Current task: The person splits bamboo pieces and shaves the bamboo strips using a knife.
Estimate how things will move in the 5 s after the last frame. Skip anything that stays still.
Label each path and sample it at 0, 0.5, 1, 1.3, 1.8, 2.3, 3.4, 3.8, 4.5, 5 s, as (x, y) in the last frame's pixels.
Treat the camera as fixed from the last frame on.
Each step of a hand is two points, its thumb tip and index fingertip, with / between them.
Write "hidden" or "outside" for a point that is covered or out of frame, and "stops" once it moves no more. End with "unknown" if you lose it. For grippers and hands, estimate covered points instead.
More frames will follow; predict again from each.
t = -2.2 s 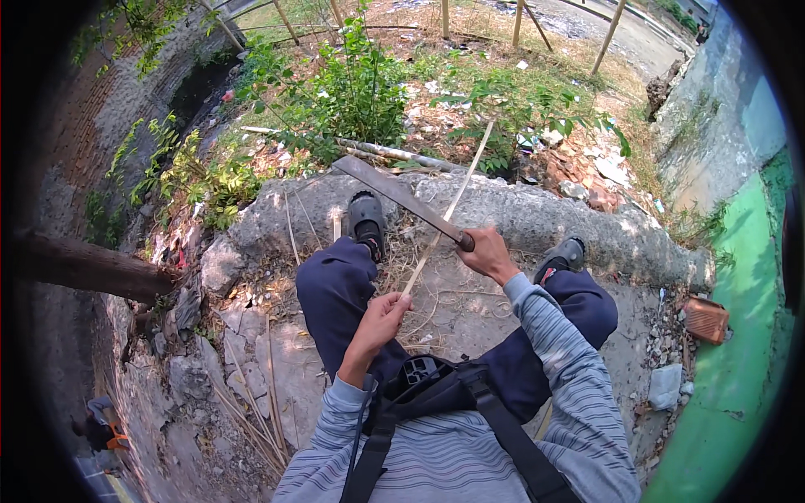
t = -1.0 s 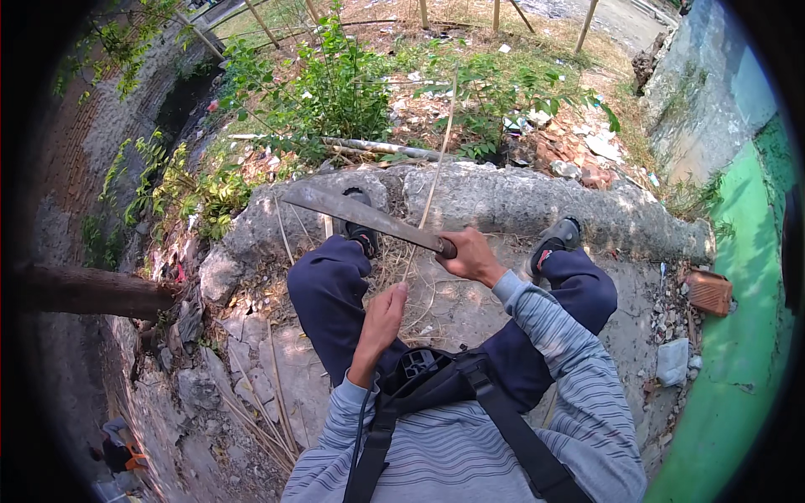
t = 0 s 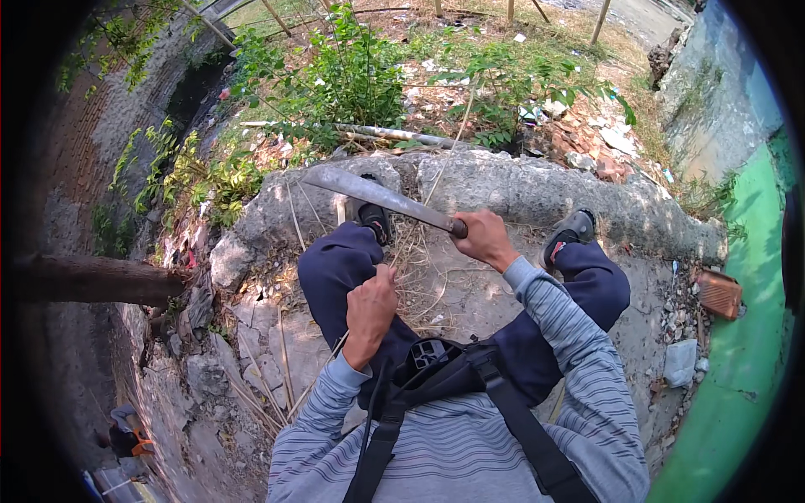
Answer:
machete with a wooden handle: (386, 199) (416, 163) (377, 230) (375, 215) (416, 172) (445, 164) (422, 167) (384, 225) (371, 227) (368, 234)
long thin bamboo strip: (405, 239) (401, 251) (404, 246) (403, 245) (389, 257) (377, 281) (383, 274) (403, 253) (422, 221) (422, 223)
left hand: (397, 272)/(386, 281) (390, 278)/(381, 287) (393, 273)/(383, 284) (395, 268)/(383, 278) (387, 272)/(375, 284) (373, 291)/(362, 303) (383, 282)/(374, 290) (396, 276)/(388, 285) (397, 262)/(402, 281) (412, 267)/(407, 275)
right hand: (453, 237)/(457, 231) (468, 216)/(471, 210) (451, 246)/(453, 241) (447, 244)/(451, 241) (472, 218)/(475, 218) (487, 215)/(490, 215) (457, 228)/(469, 230) (453, 256)/(458, 249) (445, 258)/(446, 244) (443, 259)/(444, 248)

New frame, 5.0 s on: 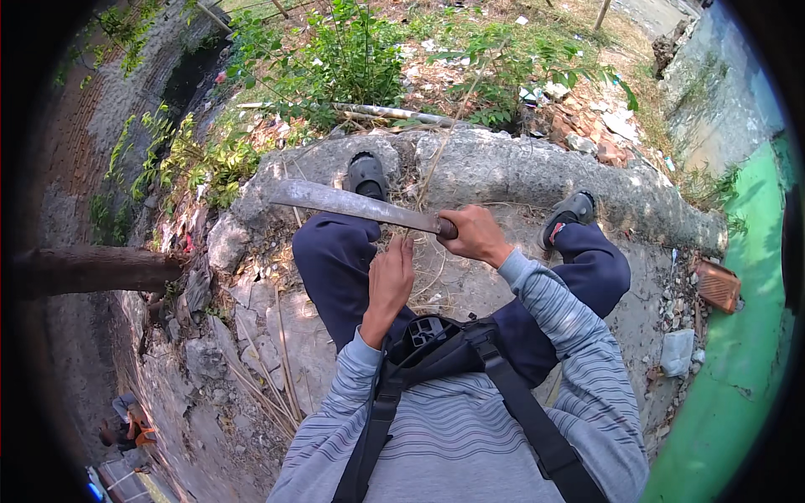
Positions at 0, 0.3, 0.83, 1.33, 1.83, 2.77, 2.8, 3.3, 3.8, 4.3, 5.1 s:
machete with a wooden handle: (365, 209) (368, 191) (374, 184) (368, 185) (369, 187) (396, 164) (392, 166) (397, 177) (399, 179) (445, 150) (485, 138)
long thin bamboo strip: (420, 197) (416, 202) (420, 197) (417, 200) (415, 205) (407, 220) (404, 222) (397, 232) (392, 262) (351, 314) (324, 334)
left hand: (409, 242)/(404, 251) (403, 247)/(395, 253) (404, 240)/(395, 247) (402, 242)/(394, 247) (399, 243)/(391, 250) (393, 252)/(387, 258) (391, 253)/(385, 259) (389, 258)/(385, 260) (390, 267)/(382, 275) (375, 284)/(369, 286) (348, 306)/(344, 312)
right hand: (441, 235)/(442, 223) (440, 231)/(441, 221) (440, 226)/(445, 222) (437, 227)/(442, 222) (442, 223)/(444, 219) (451, 215)/(453, 211) (453, 212)/(455, 208) (451, 220)/(455, 216) (457, 222)/(462, 217) (489, 199)/(497, 199) (530, 185)/(539, 183)

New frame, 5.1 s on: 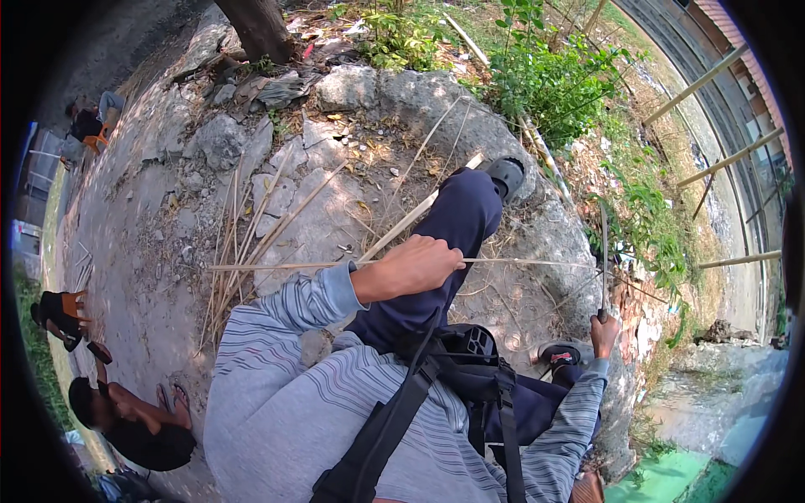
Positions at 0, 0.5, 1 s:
machete with a wooden handle: (605, 262) (573, 237) (610, 318)
long thin bamboo strip: (409, 262) (452, 261) (425, 221)
left hand: (461, 268)/(444, 264) (473, 270)/(458, 264) (394, 229)/(377, 236)
right hand: (595, 317)/(598, 322) (568, 304)/(571, 307) (586, 341)/(585, 347)

